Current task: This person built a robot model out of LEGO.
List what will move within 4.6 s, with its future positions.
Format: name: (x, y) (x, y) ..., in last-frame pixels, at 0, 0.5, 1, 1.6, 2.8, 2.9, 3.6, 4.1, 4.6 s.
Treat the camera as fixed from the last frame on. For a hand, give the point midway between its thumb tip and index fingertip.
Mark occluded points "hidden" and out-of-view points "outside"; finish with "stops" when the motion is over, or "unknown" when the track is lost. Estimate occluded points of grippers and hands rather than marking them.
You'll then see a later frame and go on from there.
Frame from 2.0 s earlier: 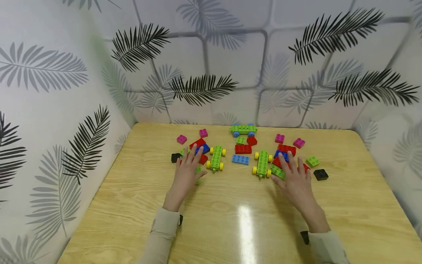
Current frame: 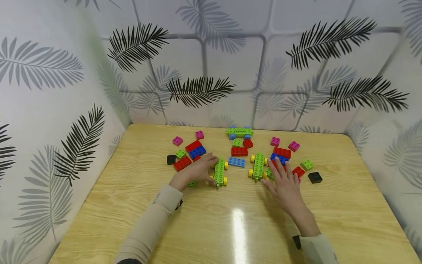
green car base with yellow wheels: (220, 172) (226, 183) (229, 189) (231, 194) (234, 198) stops
left hand: (219, 168) (224, 177) (227, 182) (229, 187) (231, 191) (232, 192) (190, 173) (184, 178) (186, 177)
right hand: (262, 167) (254, 170) (236, 176) (231, 188) (233, 191) stops

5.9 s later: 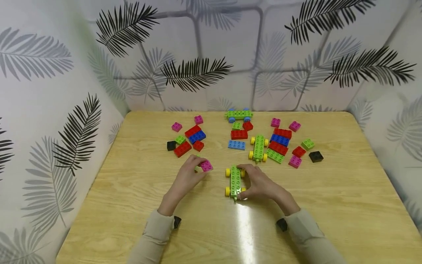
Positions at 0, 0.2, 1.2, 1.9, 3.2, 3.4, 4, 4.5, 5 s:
pink square brick: (206, 166) (212, 168) (224, 172) (233, 174) stops
left hand: (208, 164) (213, 166) (224, 169) (233, 171) (235, 171) stops

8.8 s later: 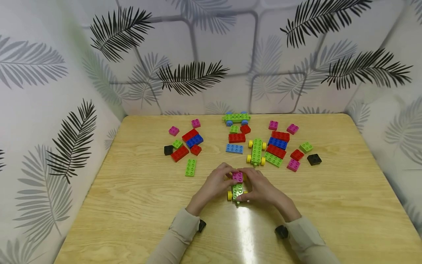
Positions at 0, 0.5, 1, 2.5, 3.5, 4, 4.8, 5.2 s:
green flat 2x4 plate: (191, 168) (191, 168) (191, 168) (205, 170) (237, 177) stops
left hand: (237, 173) (237, 173) (227, 170) (210, 167) (238, 175) stops

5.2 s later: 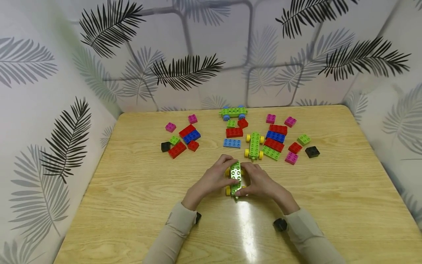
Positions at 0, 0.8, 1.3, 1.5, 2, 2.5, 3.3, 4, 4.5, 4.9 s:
left hand: (237, 168) (238, 168) (237, 168) (238, 168) (238, 169) (238, 168) (214, 154) (201, 148) stops

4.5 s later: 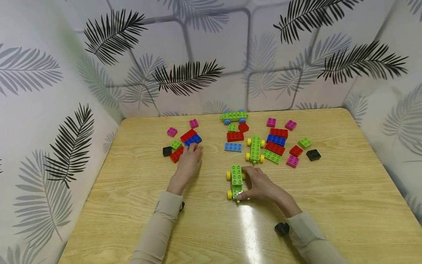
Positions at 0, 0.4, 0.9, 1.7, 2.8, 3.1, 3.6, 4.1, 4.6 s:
small red square brick: hidden hidden (203, 161) (213, 162) (235, 167) stops
left hand: (204, 152) (204, 154) (206, 158) (217, 159) (238, 164) stops

